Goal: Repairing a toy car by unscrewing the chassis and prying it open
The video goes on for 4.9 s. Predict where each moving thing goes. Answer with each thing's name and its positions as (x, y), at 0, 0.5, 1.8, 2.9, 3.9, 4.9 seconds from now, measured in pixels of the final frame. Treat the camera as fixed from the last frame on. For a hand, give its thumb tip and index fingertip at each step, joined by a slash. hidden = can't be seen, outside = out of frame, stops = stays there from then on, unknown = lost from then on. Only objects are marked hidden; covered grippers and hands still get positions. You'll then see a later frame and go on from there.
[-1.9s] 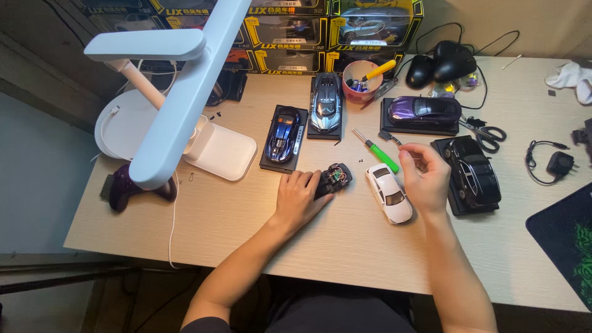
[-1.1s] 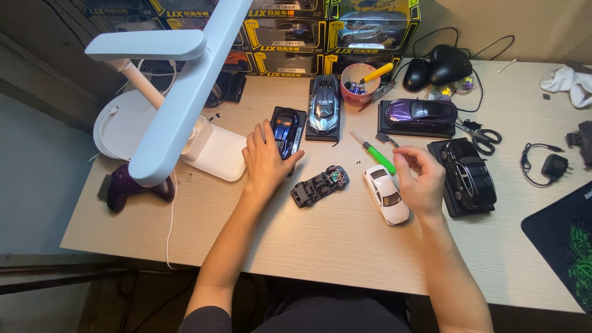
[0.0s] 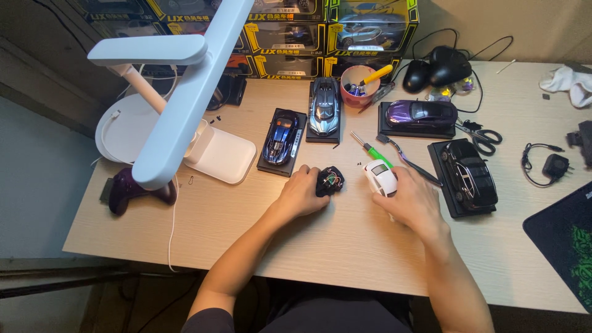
black toy car chassis: (326, 183) (316, 189) (326, 209) (330, 185) (314, 182) (309, 172)
white toy car body: (382, 179) (367, 178) (320, 200) (324, 176) (306, 172) hidden
left hand: (325, 200)/(317, 174) (327, 195)/(324, 184) (322, 198)/(332, 190) (323, 197)/(317, 162) (310, 187)/(326, 183) (312, 178)/(321, 167)
right hand: (372, 194)/(392, 173) (379, 191)/(362, 162) (337, 203)/(309, 179) (329, 164)/(335, 164) (322, 180)/(321, 148) (363, 161)/(361, 162)

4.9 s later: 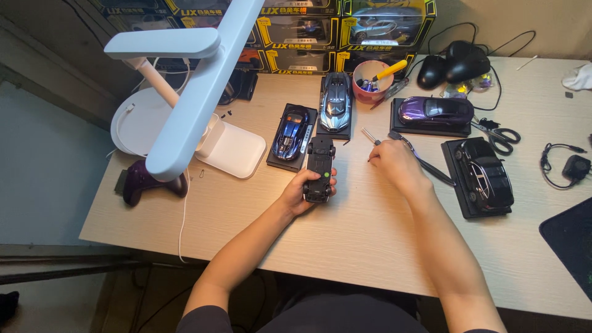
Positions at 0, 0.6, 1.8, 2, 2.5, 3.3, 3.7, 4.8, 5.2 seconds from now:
black toy car chassis: (319, 169) (320, 171) (332, 182) (332, 182) (331, 183) (327, 181) (326, 181) (315, 159) (307, 164)
white toy car body: hidden hidden (322, 176) (322, 176) (320, 177) (316, 175) (315, 175) (306, 158) (293, 168)
tiny black screw: (369, 160) (369, 159) (343, 156) (344, 157) (344, 155) hidden hidden hidden hidden
left hand: (322, 175)/(331, 164) (323, 177)/(332, 165) (335, 191)/(340, 179) (335, 191)/(340, 179) (332, 191)/(342, 180) (328, 191)/(340, 178) (326, 193)/(340, 179) (310, 180)/(307, 151) (306, 174)/(317, 158)
right hand: (373, 159)/(372, 160) (372, 157)/(375, 160) (347, 157)/(346, 156) (347, 157)/(347, 156) (345, 158)/(347, 149) (366, 148)/(363, 148) (364, 150)/(361, 151) (337, 162)/(327, 153) (345, 148)/(339, 142)

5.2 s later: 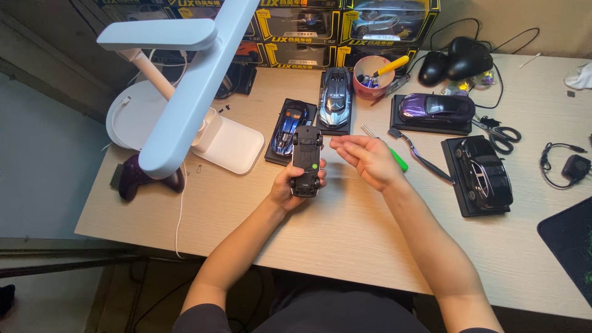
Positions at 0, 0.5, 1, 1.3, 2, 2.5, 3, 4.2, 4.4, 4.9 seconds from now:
tiny black screw: hidden (344, 142) (338, 159) (336, 163) (325, 170) (324, 170) (326, 170) hidden hidden hidden
left hand: (305, 170)/(317, 154) (307, 183)/(317, 158) (313, 169)/(328, 161) (313, 168)/(327, 161) (314, 182)/(321, 160) (317, 185)/(323, 162) (319, 183)/(325, 161) (317, 177)/(322, 160) (316, 177)/(322, 160) (308, 165)/(327, 158)
right hand: (345, 145)/(339, 138) (348, 145)/(345, 142) (341, 164)/(336, 155) (340, 165)/(336, 162) (327, 170)/(326, 169) (328, 169)/(328, 167) (327, 171)/(329, 168) (327, 166)/(326, 164) (328, 163)/(326, 165) (374, 152)/(370, 146)

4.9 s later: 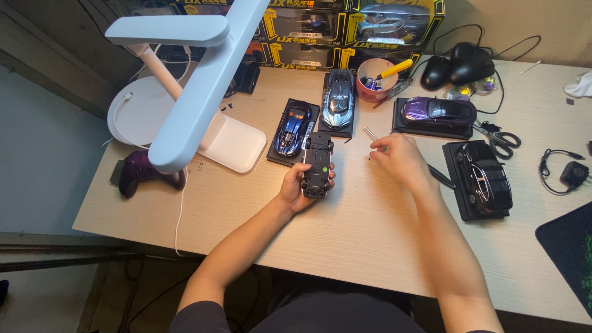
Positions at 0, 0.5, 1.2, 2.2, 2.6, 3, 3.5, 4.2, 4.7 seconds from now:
black toy car chassis: (316, 165) (319, 165) (320, 166) (324, 171) stops
white toy car body: (304, 160) (306, 164) (307, 164) (313, 174) stops
tiny black screw: (369, 157) (369, 157) (353, 146) (315, 166) (317, 166) hidden hidden hidden hidden
left hand: (311, 164)/(329, 158) (305, 153)/(330, 157) (305, 154)/(331, 157) (311, 153)/(339, 159) stops
right hand: (376, 153)/(372, 147) (371, 156)/(368, 158) (357, 150)/(354, 147) (318, 167)/(317, 165) (317, 168)/(319, 166) (316, 167)/(322, 167) (318, 170)/(321, 168) stops

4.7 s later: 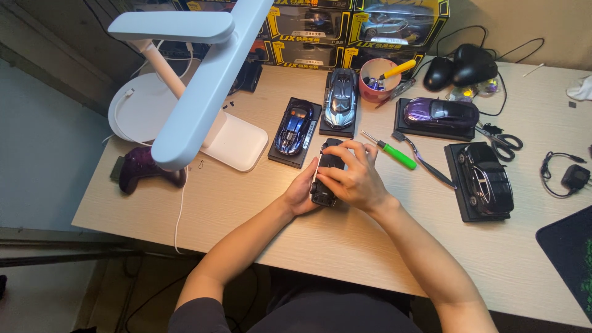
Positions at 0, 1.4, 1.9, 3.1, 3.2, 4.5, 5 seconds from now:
green-handled screwdriver: (392, 152) (392, 140) (361, 152) (346, 158) (347, 158) (350, 171) (352, 165)
right hand: (318, 172)/(323, 173) (401, 151)/(407, 146) (367, 154)/(370, 135) (352, 159)/(353, 150) (351, 159)/(351, 150) (362, 159)/(381, 168) (355, 164)/(369, 152)

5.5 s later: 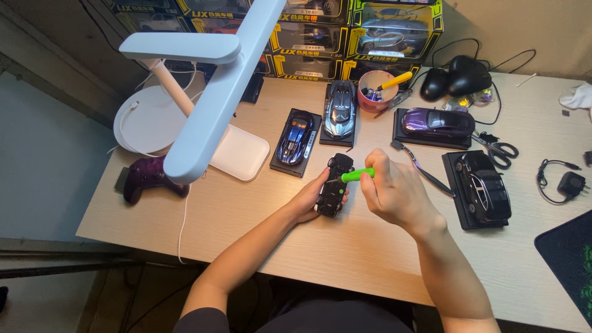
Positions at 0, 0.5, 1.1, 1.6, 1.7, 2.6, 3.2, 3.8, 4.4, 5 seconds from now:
right hand: (363, 174)/(369, 168) (353, 175)/(371, 177) (352, 169)/(367, 167) (346, 174)/(364, 163) (353, 170)/(364, 165) (346, 172)/(357, 164) (347, 172)/(373, 179) (354, 177)/(364, 167) (352, 175)/(378, 177) (350, 179)/(359, 170)

